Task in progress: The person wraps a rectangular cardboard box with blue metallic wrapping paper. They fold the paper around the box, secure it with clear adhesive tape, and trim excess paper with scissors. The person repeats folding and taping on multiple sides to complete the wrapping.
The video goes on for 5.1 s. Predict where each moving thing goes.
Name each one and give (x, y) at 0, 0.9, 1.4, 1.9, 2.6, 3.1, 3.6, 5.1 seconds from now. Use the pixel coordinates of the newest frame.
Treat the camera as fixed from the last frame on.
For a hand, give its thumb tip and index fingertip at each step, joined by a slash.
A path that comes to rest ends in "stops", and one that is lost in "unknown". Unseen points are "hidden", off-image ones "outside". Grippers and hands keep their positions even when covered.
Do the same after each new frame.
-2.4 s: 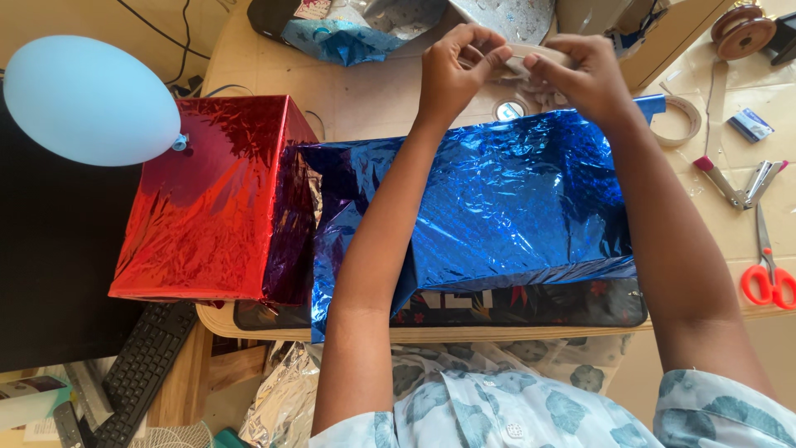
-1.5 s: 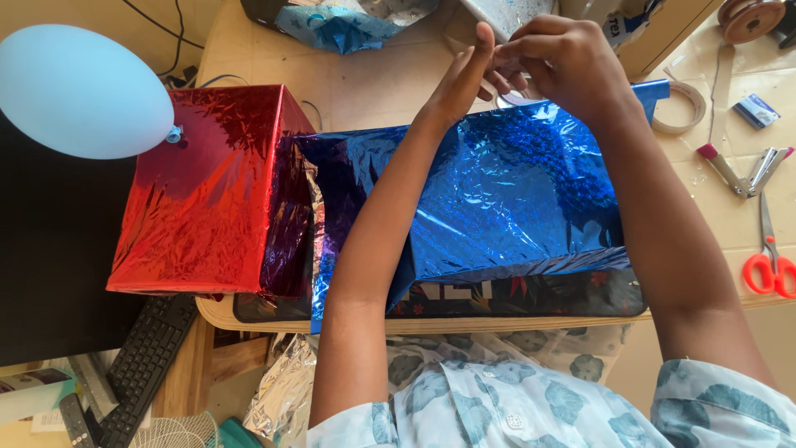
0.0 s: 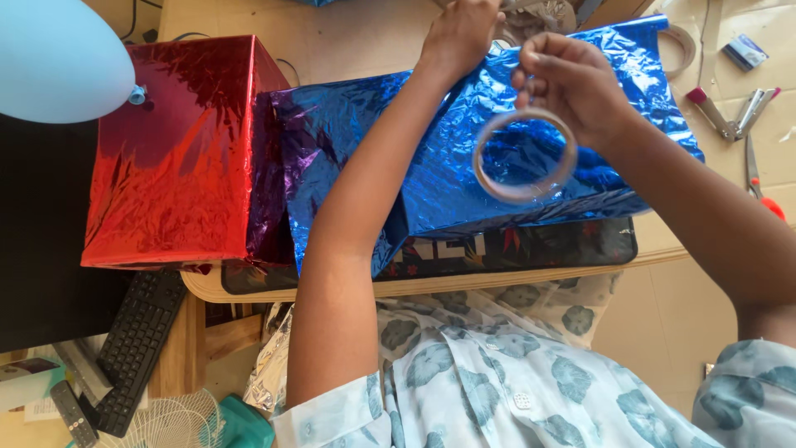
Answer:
roll of clear adhesive tape: (525, 156) (502, 130) (500, 139) (498, 167) (495, 125) (494, 123) (498, 116) (537, 64)
left hand: (503, 15)/(496, 6) (516, 77)/(491, 14) (522, 97)/(500, 46) (556, 109)/(524, 50) (557, 119)/(567, 78) (537, 86)/(548, 54) (529, 64)/(538, 29) (487, 36)/outside
right hand: (534, 53)/(530, 58) (527, 60)/(527, 59) (535, 51)/(542, 44) (550, 71)/(556, 66) (595, 46)/(611, 29) (569, 42)/(559, 28) (544, 110)/(558, 50) (562, 49)/(554, 53)

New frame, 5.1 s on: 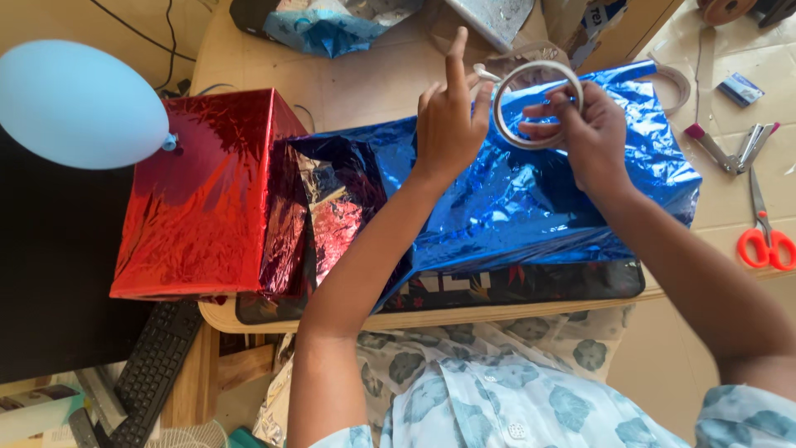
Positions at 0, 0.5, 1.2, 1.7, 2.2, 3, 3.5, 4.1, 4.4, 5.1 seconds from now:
roll of clear adhesive tape: (537, 105) (550, 70) (526, 61) (524, 67) (523, 71) (525, 83) (531, 104) (529, 102) (529, 104) (537, 96)
left hand: (490, 82)/(460, 29) (483, 127)/(465, 94) (490, 120)/(464, 74) (488, 123)/(487, 80) (482, 126)/(487, 93) (484, 117)/(487, 100) (486, 117)/(480, 94) (480, 119)/(475, 105) (484, 121)/(478, 114) (505, 90)/(499, 81)
right hand: (560, 91)/(553, 95) (576, 51)/(567, 56) (528, 20)/(529, 39) (522, 28)/(518, 43) (519, 32)/(519, 47) (529, 56)/(520, 41) (527, 74)/(519, 62) (531, 73)/(517, 61) (527, 84)/(518, 63) (535, 118)/(570, 41)

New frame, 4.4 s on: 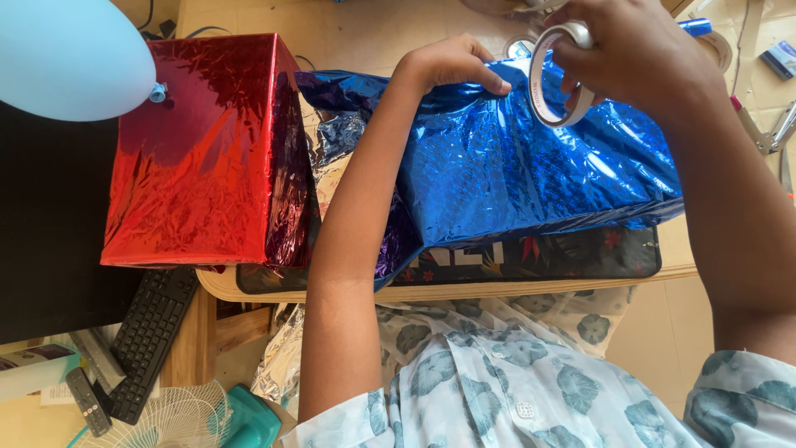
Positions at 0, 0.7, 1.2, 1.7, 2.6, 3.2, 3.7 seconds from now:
roll of clear adhesive tape: (561, 75) (572, 66) (575, 61) (575, 69) (581, 69) (568, 77) (575, 86)
orange-handled scissors: (786, 174) (786, 174) (786, 174) (786, 174) (786, 174) (786, 174) outside
left hand: (504, 92)/(495, 84) (529, 57)/(522, 46) (525, 59)/(518, 49) (531, 66)/(522, 50) (545, 13)/(541, 4) (604, 107)/(574, 113) (596, 139)/(591, 108)
right hand: (561, 52)/(552, 25) (567, 92)/(616, 1) (575, 107)/(618, 40) (578, 104)/(607, 36) (584, 103)/(639, 41) outside (787, 242)/outside

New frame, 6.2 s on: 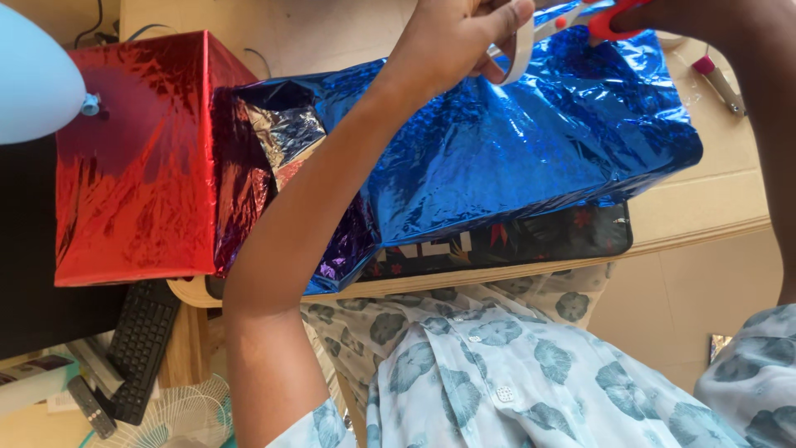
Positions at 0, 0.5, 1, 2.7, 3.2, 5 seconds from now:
roll of clear adhesive tape: (515, 42) (501, 23) (503, 23) (495, 21) (495, 22) hidden
orange-handled scissors: hidden (572, 25) (578, 28) (544, 34) (538, 38) (784, 110)
left hand: (528, 5)/(526, 15) outside/(498, 8) outside/(497, 8) outside/(487, 10) outside/(486, 12) (495, 23)/outside

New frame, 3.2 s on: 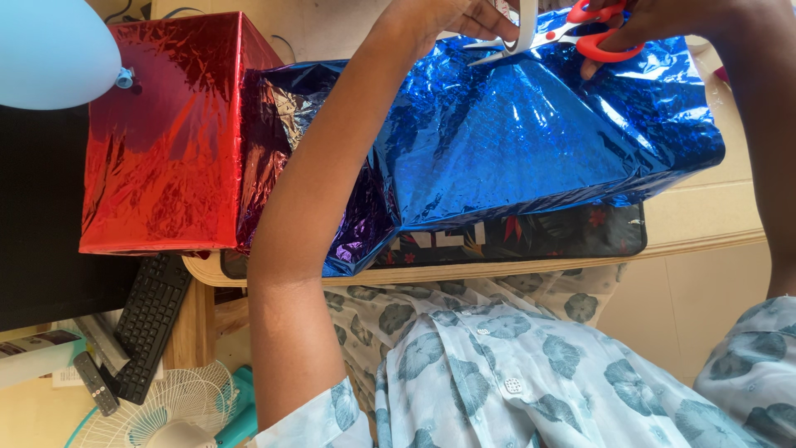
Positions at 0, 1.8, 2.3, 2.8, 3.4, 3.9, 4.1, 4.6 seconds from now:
roll of clear adhesive tape: (522, 16) hidden outside (478, 2) (455, 19) (442, 13) (454, 11) (442, 23)
box in blue metallic wrapping paper: (507, 134) (507, 134) (507, 134) (507, 134) (530, 131) (522, 120) (513, 124) (497, 126)
orange-handled scissors: (562, 36) outside (748, 159) (742, 172) (728, 161) stops
left hand: outside/(513, 6) (522, 17)/outside (524, 70)/outside (497, 17)/(467, 2) (474, 39)/(451, 18) (472, 32)/(441, 20) (476, 41)/(457, 16) unknown
right hand: (598, 52)/(594, 12) (759, 155)/(775, 141) (734, 187)/(782, 174) (730, 182)/(770, 163) (588, 234)/(611, 202) (674, 155)/(706, 130) (676, 129)/(645, 122) (671, 73)/(660, 58)

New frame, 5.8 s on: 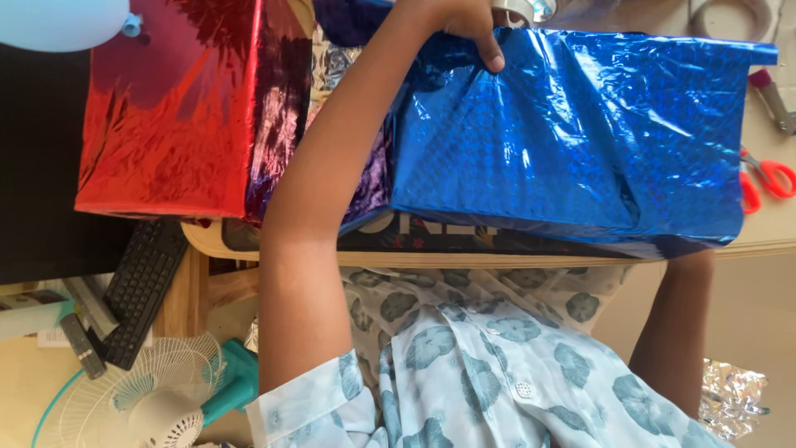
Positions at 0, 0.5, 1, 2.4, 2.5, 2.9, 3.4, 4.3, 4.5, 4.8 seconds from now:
roll of clear adhesive tape: (512, 12) hidden hidden (622, 167) stops
box in blue metallic wrapping paper: (547, 137) (536, 153) (470, 73) (469, 85) (473, 82) (479, 81) (474, 76) (478, 82) stops
left hand: (494, 66)/(491, 27) (529, 46)/(548, 21) (608, 39)/(606, 38) (426, 168)/(419, 162) (429, 164)/(420, 155) (416, 155)/(419, 153) (432, 140)/(433, 135) (418, 159)/(422, 143) (411, 154)/(433, 131) (408, 145)/(445, 133)
right hand: (698, 186)/(686, 149) (523, 242)/(528, 217) (509, 240)/(504, 231) (544, 123)/(557, 93) (535, 118)/(542, 103) (547, 111)/(547, 95) (542, 88)/(543, 82) (551, 119)/(529, 110) (538, 124)/(525, 115) (542, 129)/(526, 124)

